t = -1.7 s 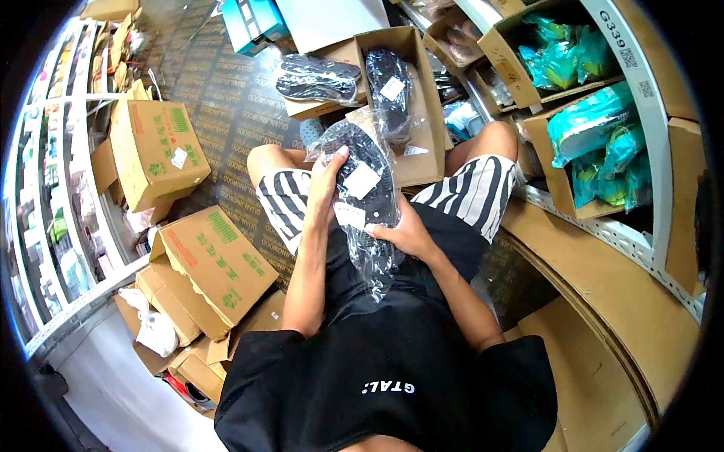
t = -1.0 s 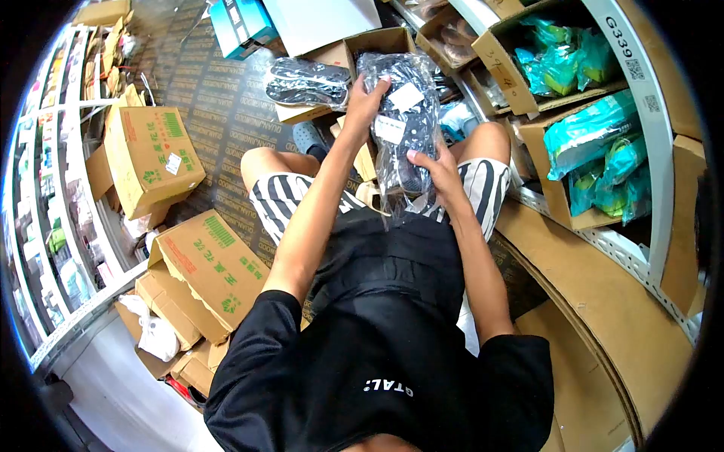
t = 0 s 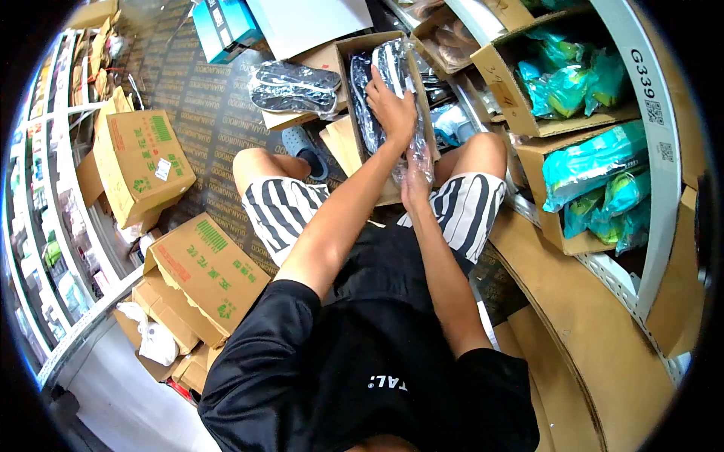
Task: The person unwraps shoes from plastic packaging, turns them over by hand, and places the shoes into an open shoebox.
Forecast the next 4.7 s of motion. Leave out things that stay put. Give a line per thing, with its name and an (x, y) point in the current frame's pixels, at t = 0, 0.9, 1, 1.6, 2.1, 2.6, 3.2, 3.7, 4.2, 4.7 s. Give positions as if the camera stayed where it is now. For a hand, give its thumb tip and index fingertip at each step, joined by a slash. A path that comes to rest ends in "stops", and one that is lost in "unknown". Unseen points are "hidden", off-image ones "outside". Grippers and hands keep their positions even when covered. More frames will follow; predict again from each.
black shoes in clear plastic bag: (402, 102) (404, 107) (405, 107) (403, 107) (404, 104) (402, 104) (399, 103) (397, 94) (400, 91) (398, 87)
left hand: (410, 93)/(371, 70) (394, 106)/(380, 84) (397, 106)/(382, 86) (401, 110)/(384, 95) (400, 106)/(387, 66) (400, 104)/(387, 66) (392, 110)/(370, 70) (382, 115)/(366, 88) (385, 125)/(370, 96) (378, 113)/(368, 92)
right hand: (412, 149)/(418, 140) (415, 142)/(409, 137) (414, 140)/(409, 135) (411, 139)/(409, 136) (404, 141)/(404, 141) (402, 137)/(403, 140) (403, 136)/(403, 140) (396, 107)/(397, 82) (397, 108)/(396, 80) (393, 113)/(393, 88)

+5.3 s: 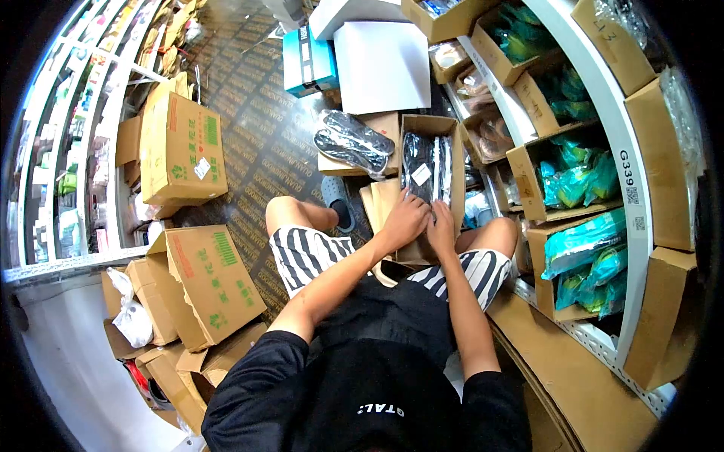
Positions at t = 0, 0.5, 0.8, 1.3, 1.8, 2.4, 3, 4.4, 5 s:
black shoes in clear plastic bag: (354, 142) (354, 142) (354, 142) (352, 140) (353, 139) (346, 139) (349, 143) (391, 204) (380, 206)
left hand: (426, 217)/(427, 210) (364, 173)/(371, 172) (354, 156)/(356, 160) (367, 136)/(332, 150) (362, 137)/(339, 149) (353, 158)/(347, 168) (344, 152)/(345, 157) (349, 223)/(360, 192) (380, 256)/(351, 197)
right hand: (430, 215)/(434, 202) (430, 215)/(432, 203) (432, 216)/(433, 204) (435, 211)/(434, 204) (437, 212)/(435, 206) (361, 140)/(362, 130) (361, 153)/(376, 148) (416, 258)/(419, 227) (416, 249)/(409, 225)

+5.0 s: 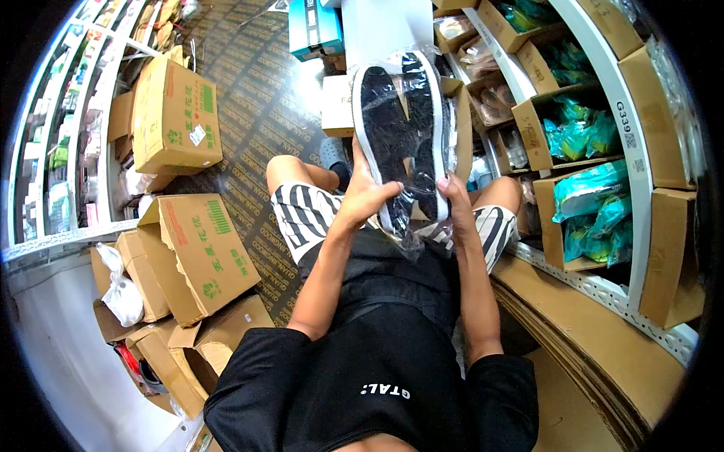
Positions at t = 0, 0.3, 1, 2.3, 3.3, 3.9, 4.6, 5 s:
black shoes in clear plastic bag: (400, 138) (394, 138) (402, 144) (384, 168) (442, 184) (436, 213) (469, 277) (459, 257)
left hand: (402, 186)/(371, 128) (389, 176)/(361, 128) (370, 158)/(386, 145) (366, 158)/(394, 150) (384, 210)/(386, 174) (387, 257)/(386, 213) (409, 283)/(420, 265) (428, 266)/(430, 240)
right hand: (437, 179)/(426, 163) (426, 183)/(429, 159) (407, 197)/(424, 164) (404, 238)/(421, 183) (487, 184)/(489, 161) (511, 194)/(496, 165) (549, 246)/(547, 255) (532, 217)/(526, 232)

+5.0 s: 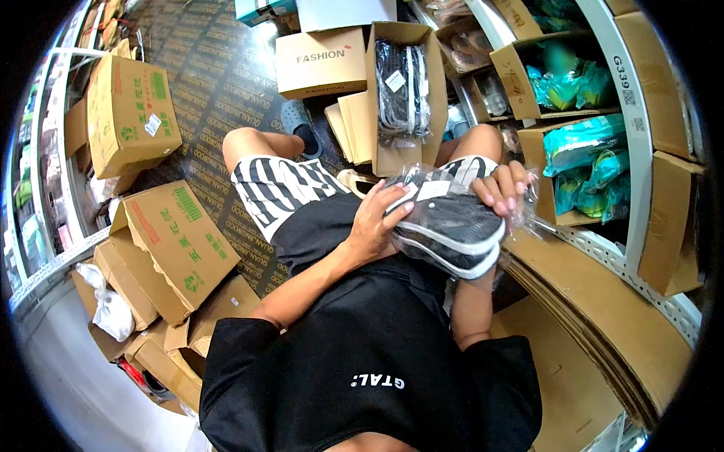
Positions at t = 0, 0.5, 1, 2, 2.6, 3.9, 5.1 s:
black shoes in clear plastic bag: (447, 223) (421, 214) (389, 191) (426, 183) (419, 191) (427, 181) (414, 182)
left hand: (411, 232)/(411, 205) (431, 250)/(402, 176) (394, 212)/(362, 151) (441, 201)/(406, 156) (415, 150)/(414, 134) (423, 127)/(427, 125) (424, 137)/(411, 138)
right hand: (529, 176)/(523, 193) (503, 166)/(469, 154) (459, 214)/(470, 173) (458, 175)/(459, 178) (456, 159)/(460, 159) (447, 153)/(443, 151) (429, 150)/(452, 110)

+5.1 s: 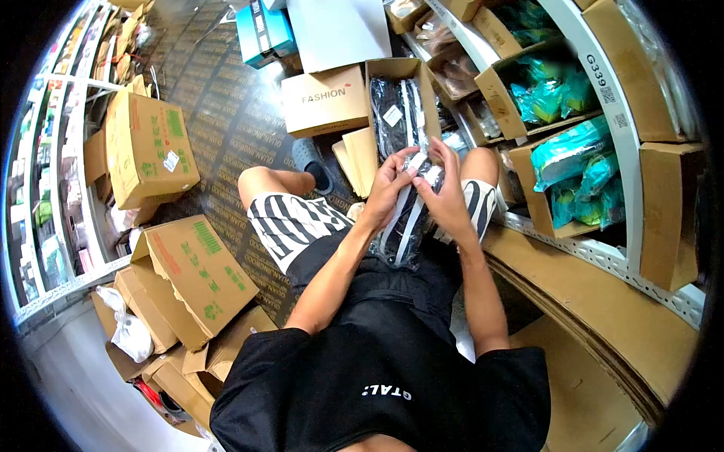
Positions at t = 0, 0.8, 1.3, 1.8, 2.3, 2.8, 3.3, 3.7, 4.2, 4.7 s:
black shoes in clear plastic bag: (407, 211) (418, 206) (375, 164) (367, 159) (358, 152) (395, 147) (409, 167) (400, 167) (347, 176) (415, 154)
left hand: (414, 169)/(403, 171) (358, 172)/(373, 165) (395, 202)/(387, 175) (378, 171)/(358, 157) (364, 160)/(359, 148) (344, 174)/(371, 159) (400, 196)/(404, 181) (395, 187)/(398, 180) (353, 187)/(347, 175) (419, 166)/(415, 163)
right hand: (418, 181)/(436, 141) (443, 170)/(451, 155) (420, 174)/(402, 178) (401, 192)/(376, 193) (384, 200)/(390, 180) (418, 196)/(397, 188) (388, 232)/(381, 231) (390, 227)/(374, 229) (384, 208)/(371, 202) (418, 195)/(415, 191)

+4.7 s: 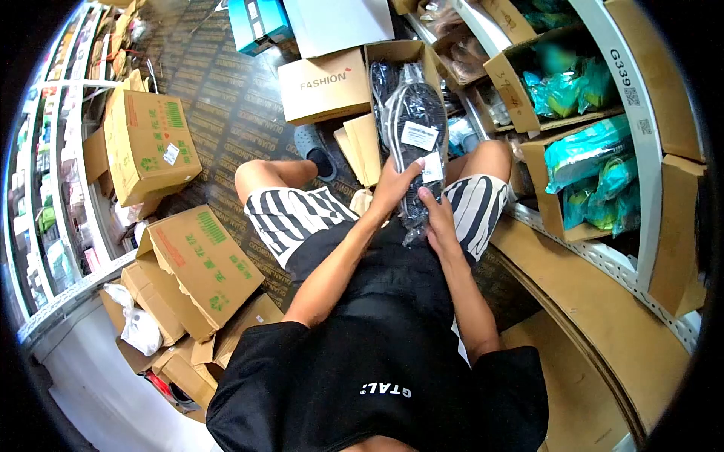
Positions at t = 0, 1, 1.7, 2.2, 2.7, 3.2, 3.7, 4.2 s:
black shoes in clear plastic bag: (417, 147) (390, 103) (393, 97) (393, 99) (397, 95) stops
left hand: (421, 161)/(418, 156) (402, 83)/(400, 60) (404, 87)/(395, 65) (405, 89)/(397, 66) (406, 104)/(401, 84) (403, 108)/(396, 85) (419, 107)/(408, 86) (417, 113)/(408, 89)
right hand: (420, 191)/(417, 185) (396, 121)/(398, 130) (383, 142)/(404, 114) (385, 144)/(403, 116) (389, 144)/(413, 113) (387, 141)/(417, 121) (401, 138)/(426, 116) (401, 139)/(424, 118)

